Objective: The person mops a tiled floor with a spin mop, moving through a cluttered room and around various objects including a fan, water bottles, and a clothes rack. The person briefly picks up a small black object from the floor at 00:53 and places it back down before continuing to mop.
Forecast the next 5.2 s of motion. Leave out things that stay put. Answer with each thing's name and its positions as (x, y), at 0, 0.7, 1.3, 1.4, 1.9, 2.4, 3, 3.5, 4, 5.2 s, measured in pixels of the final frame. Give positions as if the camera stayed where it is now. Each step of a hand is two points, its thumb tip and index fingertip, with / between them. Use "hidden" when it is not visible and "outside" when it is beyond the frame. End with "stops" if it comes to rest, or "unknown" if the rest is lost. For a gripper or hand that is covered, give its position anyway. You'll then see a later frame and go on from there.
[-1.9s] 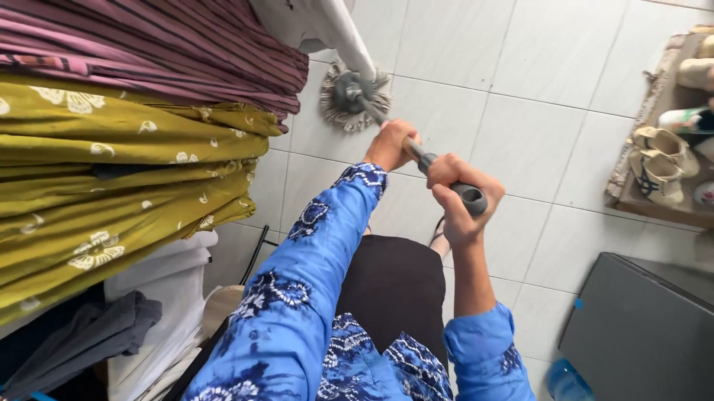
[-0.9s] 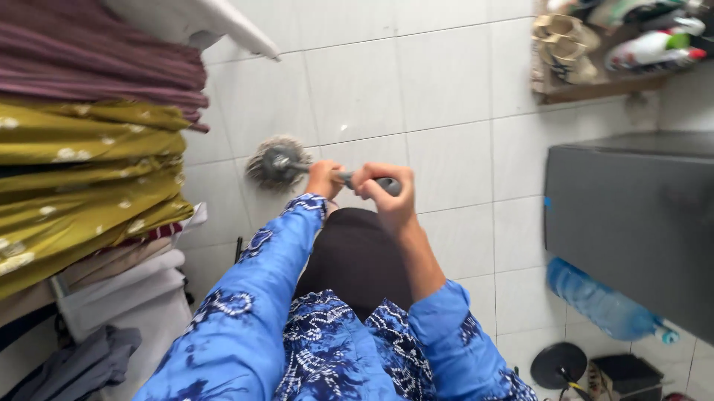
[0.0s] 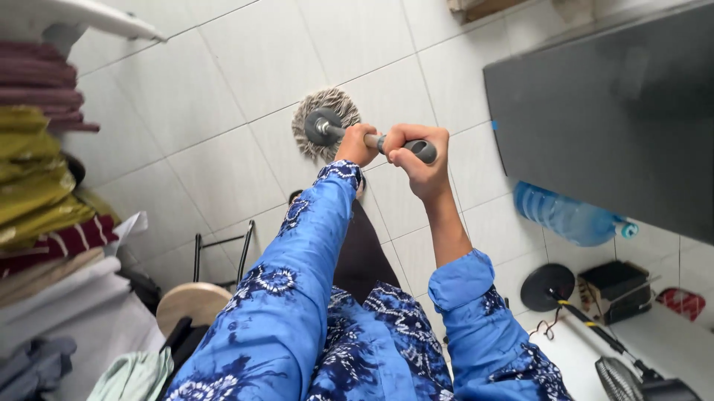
spin mop with gray handle: (325, 127) (226, 232) (434, 211) (461, 215) (511, 171) (525, 54) (518, 233) (479, 339) (532, 217) (317, 302)
left hand: (382, 139)/(379, 140) (311, 219)/(312, 214) (449, 240)/(444, 241) (465, 249)/(457, 250) (470, 222)/(470, 221) (451, 135)/(451, 134) (449, 255)/(453, 252) (421, 320)/(420, 322) (452, 227)/(450, 224) (256, 266)/(257, 274)
right hand: (391, 154)/(397, 164) (310, 251)/(315, 260) (480, 300)/(476, 313) (504, 307)/(498, 319) (540, 264)/(529, 277) (547, 165)/(527, 172) (535, 328)/(526, 330) (498, 399)/(495, 395) (539, 314)/(528, 312) (292, 362)/(291, 357)

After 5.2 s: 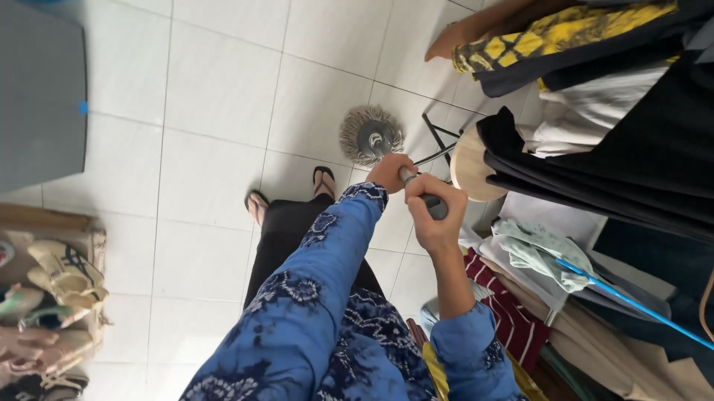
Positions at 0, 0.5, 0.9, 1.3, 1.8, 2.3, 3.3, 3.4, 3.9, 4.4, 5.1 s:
spin mop with gray handle: (375, 139) (234, 190) (139, 321) (121, 379) (36, 317) outside outside (63, 396) (17, 307) outside outside
left hand: (407, 177)/(412, 170) (319, 185)/(315, 180) (231, 252)/(230, 247) (208, 292)/(206, 285) (137, 241)/(139, 232) (90, 238)/(96, 233) (159, 319)/(152, 310) (160, 303)/(155, 293) (122, 256)/(137, 248) (59, 268)/(65, 261) outside
right hand: (410, 198)/(405, 207) (284, 267)/(289, 281) (158, 388)/(172, 398) outside (0, 379)/(18, 393) outside outside outside outside outside outside

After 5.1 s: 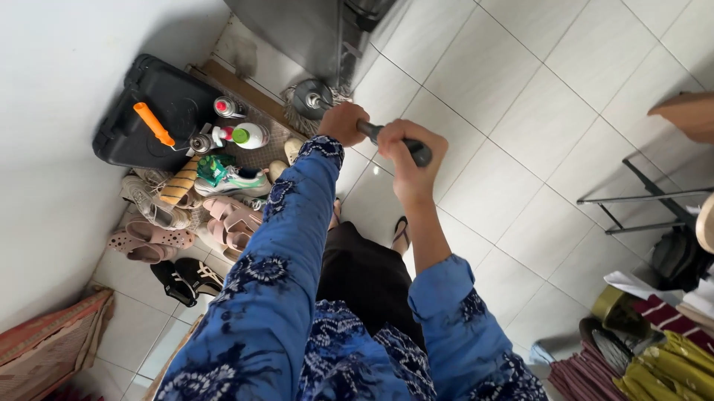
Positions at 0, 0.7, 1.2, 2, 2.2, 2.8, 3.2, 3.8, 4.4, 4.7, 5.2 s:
spin mop with gray handle: (314, 101) (491, 206) (392, 138) (499, 235) (553, 296) (638, 392) (625, 375) (445, 305) (427, 338) outside outside
left hand: (361, 129)/(362, 134) (481, 229)/(485, 228) (403, 178)/(401, 175) (473, 261)/(462, 263) (517, 313)/(505, 314) (578, 395)/(566, 388) (568, 385)/(556, 380) (450, 304)/(453, 292) (422, 328)/(424, 321) (486, 392)/(480, 387) outside
right hand: (389, 140)/(388, 160) (562, 272)/(553, 283) (479, 218)/(474, 236) (572, 346)/(562, 354) outside outside outside outside outside outside outside

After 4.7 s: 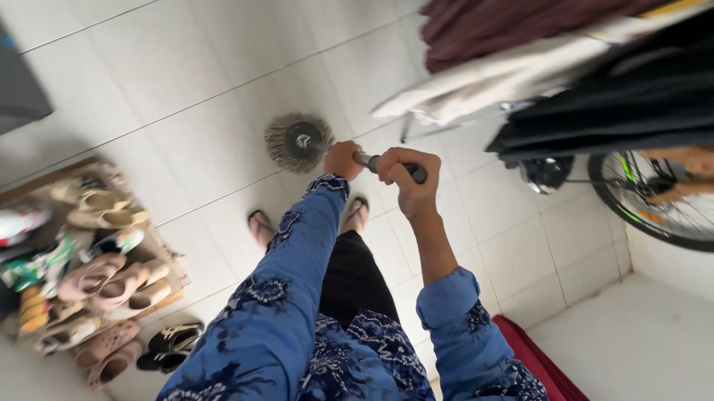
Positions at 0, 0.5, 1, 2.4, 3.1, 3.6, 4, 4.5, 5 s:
spin mop with gray handle: (303, 141) (463, 123) (353, 116) (310, 220) (433, 208) (292, 293) (255, 328) (421, 262) (582, 226)
left hand: (363, 158)/(360, 162) (464, 139)/(451, 146) (396, 137)/(387, 144) (368, 217)/(364, 220) (456, 215)/(450, 212) (346, 255)/(340, 245) (319, 280)/(315, 275) (449, 248)/(446, 243) (552, 234)/(551, 237)
right hand: (390, 169)/(386, 185) (483, 167)/(480, 177) (424, 169)/(424, 181) (401, 277)/(402, 291) (526, 275)/(524, 287) (377, 310)/(383, 319) (356, 337)/(361, 349) (545, 315)/(545, 329) (677, 290)/(672, 301)

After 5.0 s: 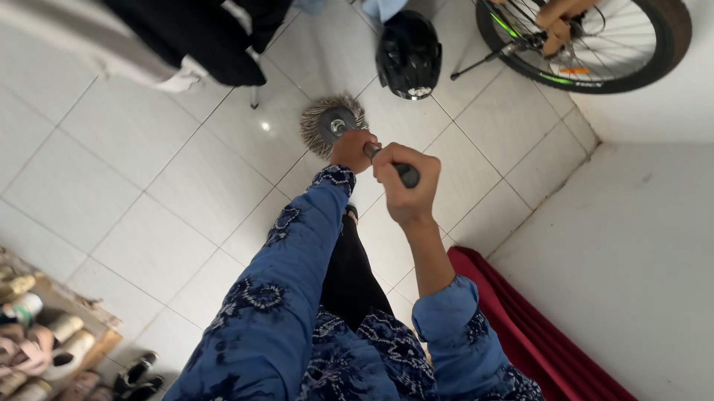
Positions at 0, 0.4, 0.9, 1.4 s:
spin mop with gray handle: (337, 126) (337, 62) outside outside
left hand: (377, 146)/(378, 150) (377, 118)/(374, 127) (315, 60)/(306, 67) (326, 85)/(321, 86)
right hand: (381, 165)/(377, 182) (431, 119)/(423, 126) (349, 39)/(345, 51) (377, 87)/(368, 90)

